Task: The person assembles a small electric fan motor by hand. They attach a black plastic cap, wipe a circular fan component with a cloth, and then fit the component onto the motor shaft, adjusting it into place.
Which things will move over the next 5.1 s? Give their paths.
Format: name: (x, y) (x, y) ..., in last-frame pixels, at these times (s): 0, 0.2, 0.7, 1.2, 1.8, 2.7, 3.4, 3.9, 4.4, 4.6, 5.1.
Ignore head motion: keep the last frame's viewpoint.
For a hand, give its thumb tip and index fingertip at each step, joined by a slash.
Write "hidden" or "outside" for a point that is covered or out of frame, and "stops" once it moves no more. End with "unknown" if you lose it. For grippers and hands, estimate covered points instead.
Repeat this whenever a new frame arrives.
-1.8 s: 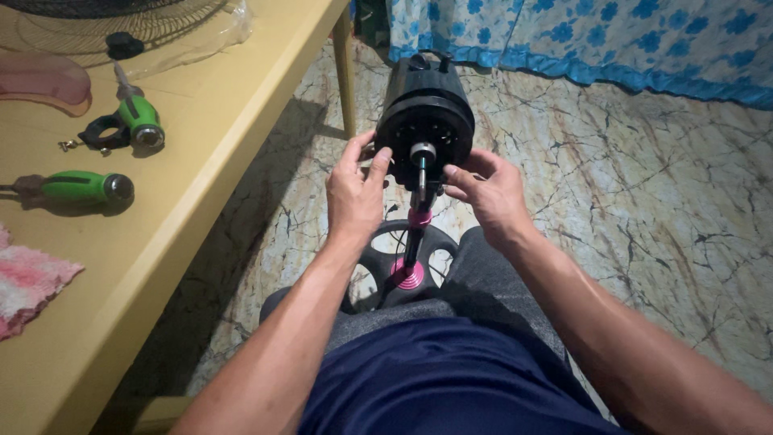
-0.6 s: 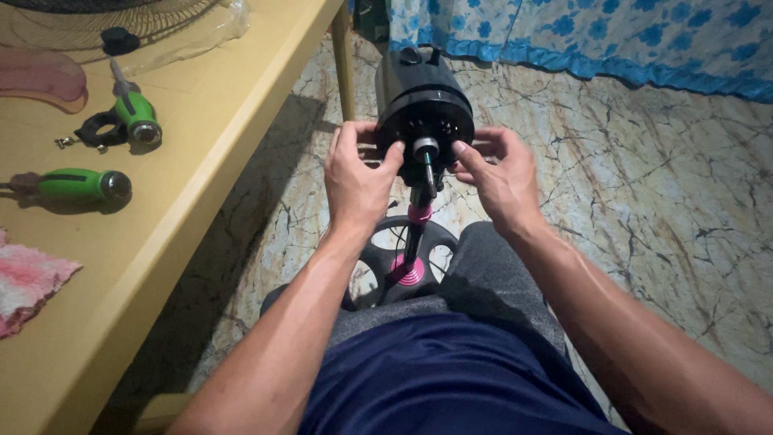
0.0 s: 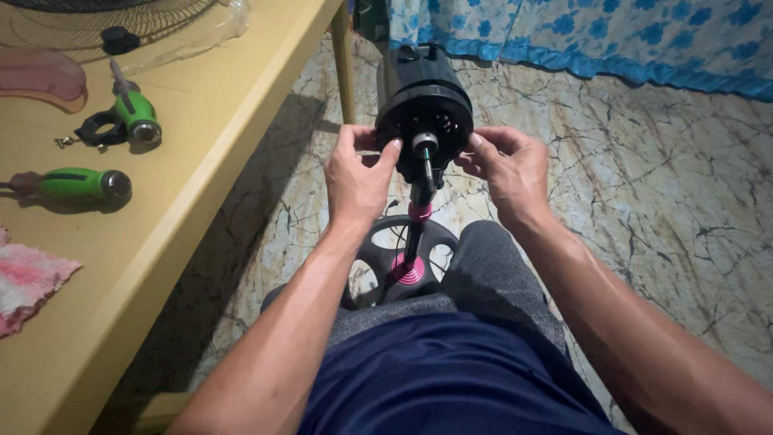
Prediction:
left hand: (396, 144)/(376, 136) (397, 144)/(375, 140) (401, 147)/(379, 144) (402, 147)/(379, 143) (403, 159)/(377, 151) (320, 153)/(311, 148) (79, 137)/(47, 121) (60, 152)/(46, 151) (49, 156)/(31, 157) stops
right hand: (471, 134)/(467, 132) (472, 131)/(468, 129) (472, 121)/(467, 121) (472, 125)/(465, 127) (471, 142)/(466, 144) (404, 137)/(409, 143) (141, 129)/(146, 119) (60, 130)/(50, 118) (40, 131)/(23, 119) (53, 133)/(52, 127) (1, 110)/(8, 104)

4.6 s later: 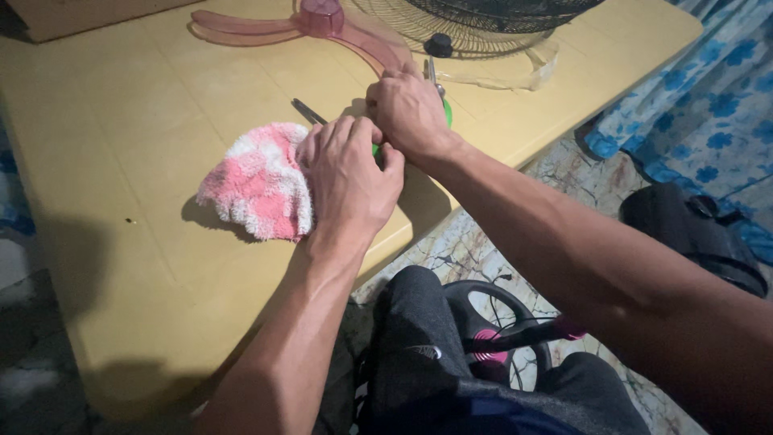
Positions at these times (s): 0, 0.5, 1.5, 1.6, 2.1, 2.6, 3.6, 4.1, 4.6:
small metal screw: hidden hidden hidden hidden (585, 333) (610, 347) (692, 358) (703, 365) (685, 348)
small metal screw: hidden hidden (497, 269) (514, 280) hidden hidden hidden hidden hidden
left hand: (391, 147)/(376, 141) (391, 148)/(374, 138) (568, 277)/(558, 265) (579, 296)/(569, 283) (605, 339)/(602, 330) (611, 315)/(606, 316) (650, 333)/(650, 327) (642, 320)/(631, 330) (632, 310)/(607, 299)
right hand: (374, 113)/(375, 107) (375, 91)/(378, 87) (535, 275)/(527, 271) (558, 291)/(542, 287) (609, 342)/(599, 335) (644, 362)/(640, 353) (722, 379)/(709, 363) (735, 382)/(710, 378) (711, 363)/(697, 359)

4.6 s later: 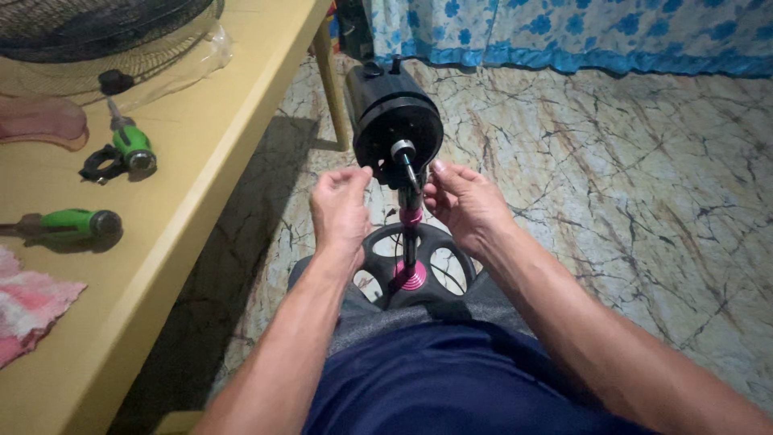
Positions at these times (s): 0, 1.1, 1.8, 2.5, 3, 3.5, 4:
small metal screw: (431, 167) (421, 148) stops
left hand: (366, 170)/(357, 175) (386, 156)/(352, 154) (380, 158)/(351, 154) (386, 152)/(353, 135) (381, 154)/(351, 147) (381, 153)/(352, 145) (378, 147)/(352, 137)
right hand: (440, 164)/(436, 168) (432, 151)/(431, 146) stops

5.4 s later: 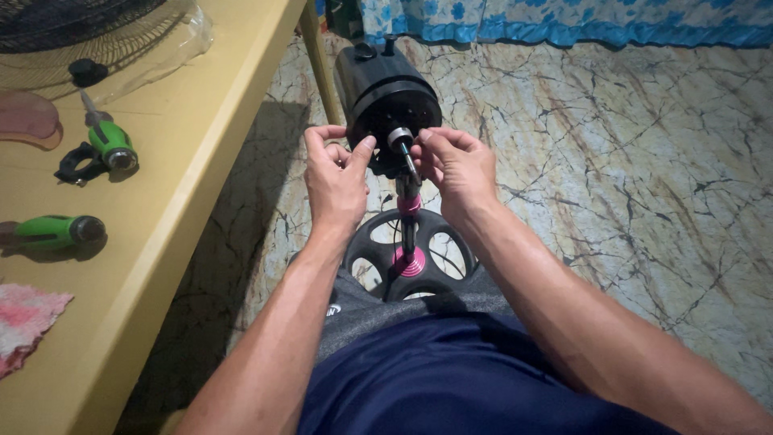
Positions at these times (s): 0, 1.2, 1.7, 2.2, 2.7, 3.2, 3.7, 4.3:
small metal screw: (418, 137) (422, 134) (422, 134) (425, 133) (423, 135) (434, 144) (442, 145) (429, 148)
right hand: (426, 134)/(429, 132) (428, 134)/(430, 132) (430, 135)/(430, 133) (432, 133)/(433, 131) (428, 134)/(430, 132) (437, 143)/(443, 137) (452, 144)/(442, 126) (434, 147)/(436, 142)

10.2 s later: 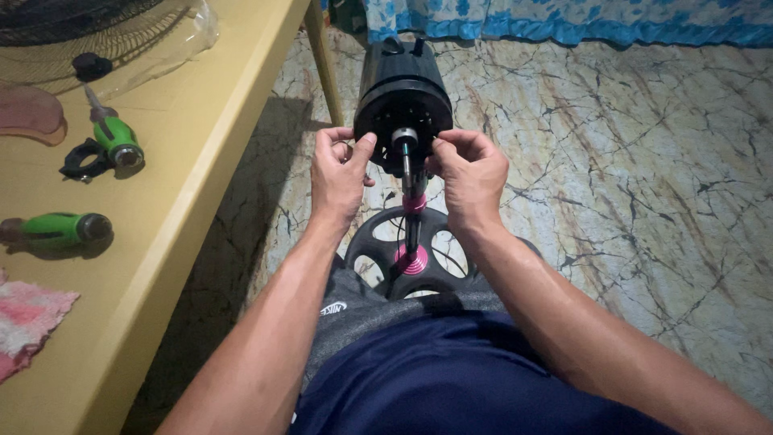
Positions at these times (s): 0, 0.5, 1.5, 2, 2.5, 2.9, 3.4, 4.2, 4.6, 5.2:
black fan motor head with round front cap: (403, 105) (401, 103) (400, 88) (399, 95) (398, 97) (399, 98) (395, 99) (392, 98) (391, 98) (397, 100)
small metal screw: (435, 139) (432, 132) (428, 114) (426, 126) (427, 130) (427, 128) (425, 127) (422, 130) (421, 129) (431, 143)
left hand: (372, 136)/(354, 132) (397, 126)/(374, 129) (399, 104)/(380, 110) (400, 117)/(382, 119) (399, 120)/(382, 123) (390, 125)/(373, 124) (388, 127)/(366, 129) (386, 129)/(361, 125) (387, 133)/(364, 150) (386, 132)/(364, 151)
right hand: (438, 141)/(441, 137) (438, 135)/(441, 130) (432, 116)/(433, 113) (431, 127)/(431, 123) (433, 131)/(432, 129) (432, 130)/(432, 127) (429, 127)/(429, 126) (427, 130)/(429, 128) (427, 129)/(428, 130) (442, 135)/(445, 131)

